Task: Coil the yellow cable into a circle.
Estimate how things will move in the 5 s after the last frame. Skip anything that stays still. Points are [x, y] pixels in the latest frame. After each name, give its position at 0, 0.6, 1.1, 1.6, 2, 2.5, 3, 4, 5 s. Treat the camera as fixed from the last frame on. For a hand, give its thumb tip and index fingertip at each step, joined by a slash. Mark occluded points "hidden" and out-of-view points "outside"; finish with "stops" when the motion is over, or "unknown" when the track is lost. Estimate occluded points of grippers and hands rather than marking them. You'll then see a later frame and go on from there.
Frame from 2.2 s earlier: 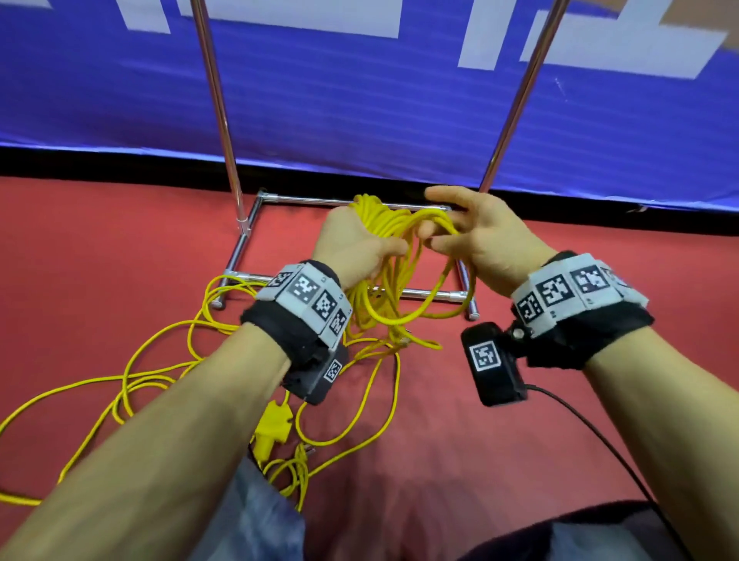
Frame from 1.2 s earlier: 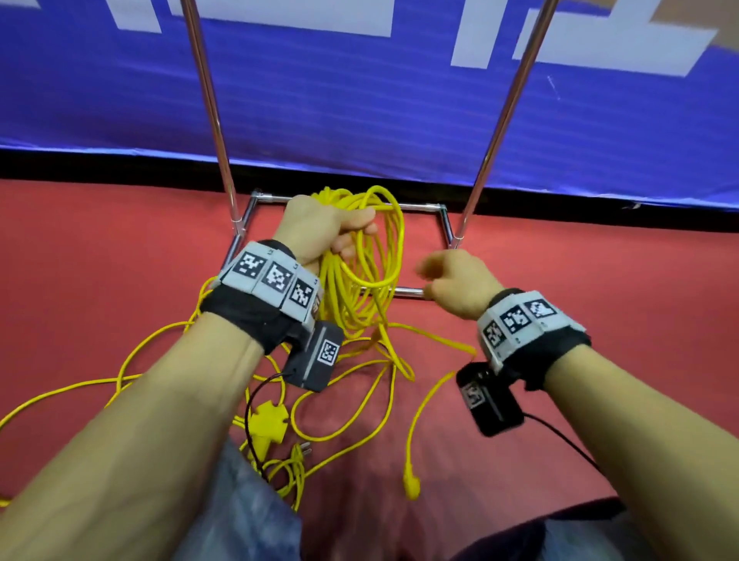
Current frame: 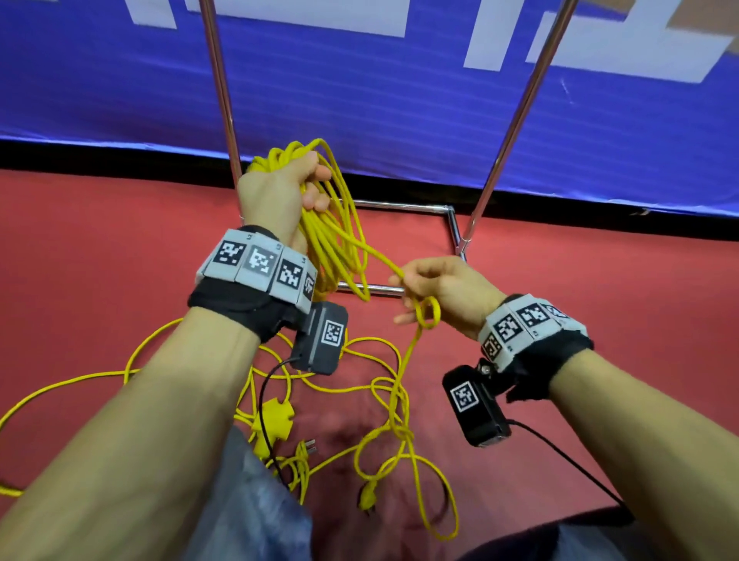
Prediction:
yellow extension cable: [327, 222] [269, 225] [316, 216] [363, 252] [325, 239] [364, 256] [316, 244] [304, 208] [284, 204]
left hand: [316, 163]/[314, 171] [263, 163]/[271, 177] [330, 173]/[330, 183] [399, 211]/[387, 211] [352, 185]/[348, 193] [389, 209]/[391, 212] [324, 197]/[326, 198] [300, 155]/[305, 166] [280, 150]/[280, 161]
right hand: [401, 279]/[394, 288] [412, 275]/[437, 311] [440, 213]/[434, 217] [375, 221]/[382, 242] [398, 257]/[396, 282] [421, 203]/[404, 232] [490, 259]/[481, 261] [397, 288]/[390, 310] [421, 317]/[429, 327]

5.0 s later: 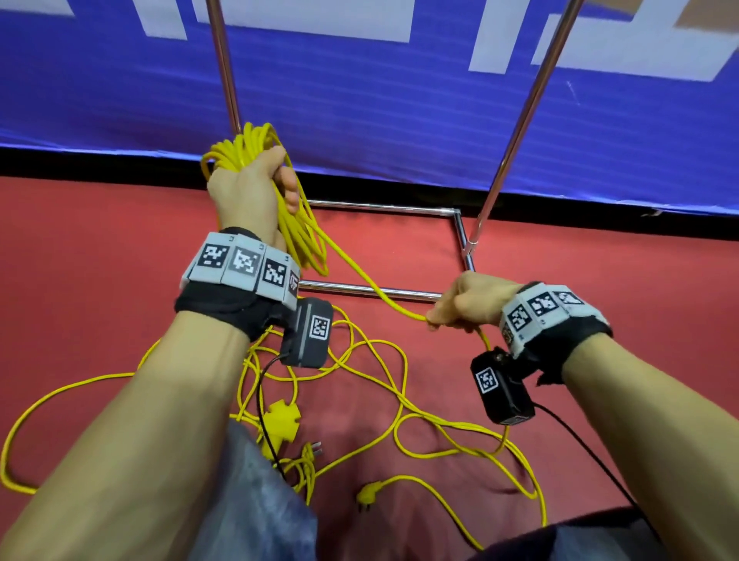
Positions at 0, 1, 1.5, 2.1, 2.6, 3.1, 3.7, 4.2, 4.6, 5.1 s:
yellow extension cable: [289, 208] [365, 251] [372, 260] [371, 259] [361, 248] [372, 253] [359, 242] [340, 223] [348, 229] [344, 230]
left hand: [284, 156]/[285, 166] [383, 205]/[387, 212] [403, 217]/[408, 229] [406, 206]/[410, 221] [384, 192]/[387, 206] [387, 210]/[389, 216] [352, 181]/[344, 187] [317, 159]/[309, 169] [322, 159]/[316, 171] [331, 163]/[322, 172]
right hand: [425, 319]/[433, 329] [380, 253]/[388, 284] [389, 229]/[387, 266] [402, 238]/[397, 266] [399, 285]/[395, 303] [397, 263]/[400, 306] [411, 314]/[429, 346] [415, 330]/[385, 300] [401, 312]/[401, 331] [453, 302]/[456, 311]

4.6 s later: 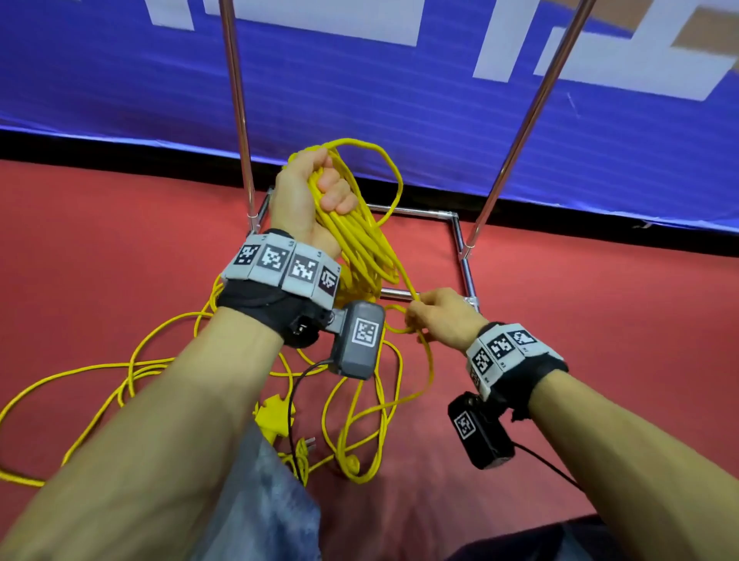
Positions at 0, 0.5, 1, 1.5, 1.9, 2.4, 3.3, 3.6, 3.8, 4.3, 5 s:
yellow extension cable: [356, 226] [351, 227] [336, 225] [309, 220] [305, 224] [284, 252] [369, 271] [351, 264] [338, 256] [360, 265] [352, 247]
left hand: [334, 156]/[329, 167] [343, 160]/[334, 169] [326, 162]/[318, 170] [305, 166]/[290, 176] [301, 169]/[290, 179] [283, 208]/[278, 215] [408, 221]/[397, 244] [371, 222]/[375, 228] [357, 203]/[362, 218] [377, 223]/[383, 232] [360, 203]/[367, 218]
right hand: [403, 310]/[402, 328] [452, 302]/[455, 311] [456, 324]/[448, 306] [440, 254]/[435, 258] [454, 295]/[468, 307] [480, 212]/[496, 229] [399, 246]/[383, 263] [380, 262]/[391, 241] [394, 274]/[391, 278] [389, 265]/[393, 286] [392, 297]/[386, 324]

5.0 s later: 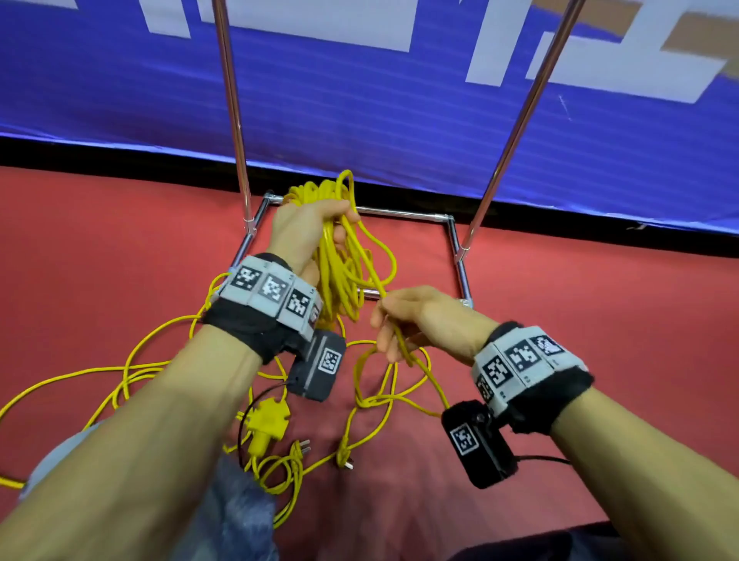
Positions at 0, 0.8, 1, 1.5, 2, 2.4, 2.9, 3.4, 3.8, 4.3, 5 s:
yellow extension cable: [341, 249] [352, 251] [348, 250] [339, 235] [309, 241] [299, 229] [330, 226] [305, 217] [314, 249] [353, 268] [353, 254]
left hand: [349, 205]/[356, 220] [376, 210]/[378, 217] [368, 213]/[372, 214] [331, 182]/[343, 187] [329, 196]/[318, 204] [316, 185]/[308, 192] [335, 175]/[324, 186] [309, 166]/[300, 178] [344, 214]/[339, 221] [379, 230]/[388, 237] [381, 232]/[389, 234]
right hand: [381, 298]/[375, 324] [369, 288]/[367, 318] [362, 288]/[358, 317] [440, 327]/[407, 319] [451, 279]/[433, 253] [524, 231]/[510, 232] [401, 323]/[373, 311] [387, 284]/[416, 312] [396, 229]/[390, 239] [373, 249]/[375, 282] [374, 262]/[373, 285]

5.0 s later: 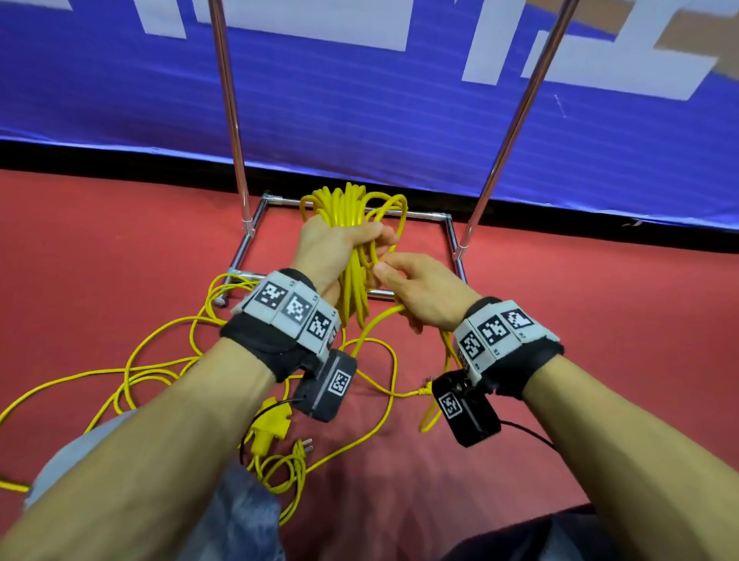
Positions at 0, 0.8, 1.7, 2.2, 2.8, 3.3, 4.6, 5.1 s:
yellow extension cable: [354, 252] [343, 247] [330, 242] [356, 255] [310, 217] [322, 225] [332, 246] [343, 250]
left hand: [382, 230]/[390, 232] [360, 208]/[370, 213] [342, 189]/[355, 198] [387, 222]/[386, 230] [299, 157]/[292, 168] [301, 154]/[296, 172] [344, 195]/[351, 204] [348, 193]/[351, 211]
right hand: [375, 260]/[375, 283] [377, 267]/[365, 284] [392, 285]/[385, 298] [382, 289]/[378, 305] [425, 349]/[436, 348] [338, 341]/[345, 357] [406, 297]/[400, 318] [384, 281]/[386, 320]

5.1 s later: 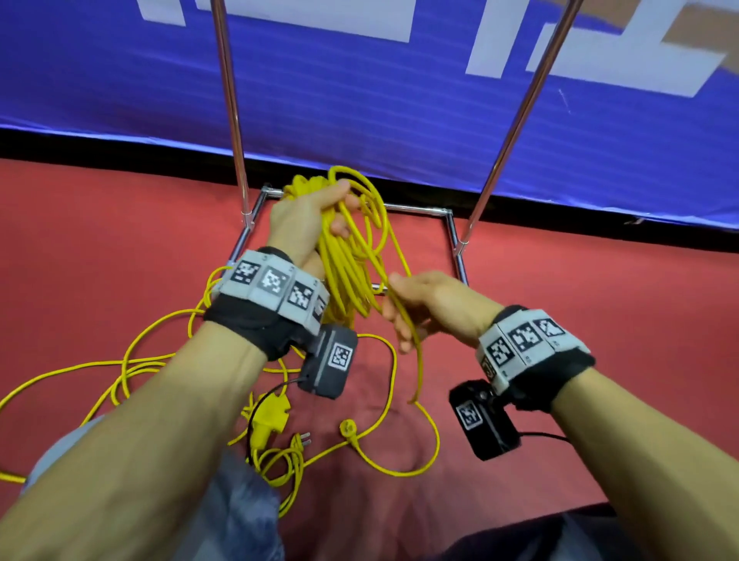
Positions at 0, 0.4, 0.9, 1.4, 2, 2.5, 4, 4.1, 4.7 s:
yellow extension cable: [344, 243] [347, 254] [349, 244] [345, 242] [316, 226] [362, 278] [363, 267] [350, 256] [374, 257]
left hand: [349, 185]/[353, 203] [379, 199]/[380, 216] [381, 202]/[380, 213] [345, 175]/[341, 188] [359, 213]/[349, 234] [399, 236]/[392, 250] [386, 217]/[383, 232] [374, 203]/[370, 220] [383, 231]/[369, 235]
right hand: [385, 276]/[387, 314] [378, 251]/[376, 284] [372, 267]/[366, 296] [378, 328]/[399, 342] [427, 251]/[420, 265] [390, 266]/[403, 268] [389, 298]/[391, 322] [396, 305]/[391, 323] [419, 267]/[448, 247]

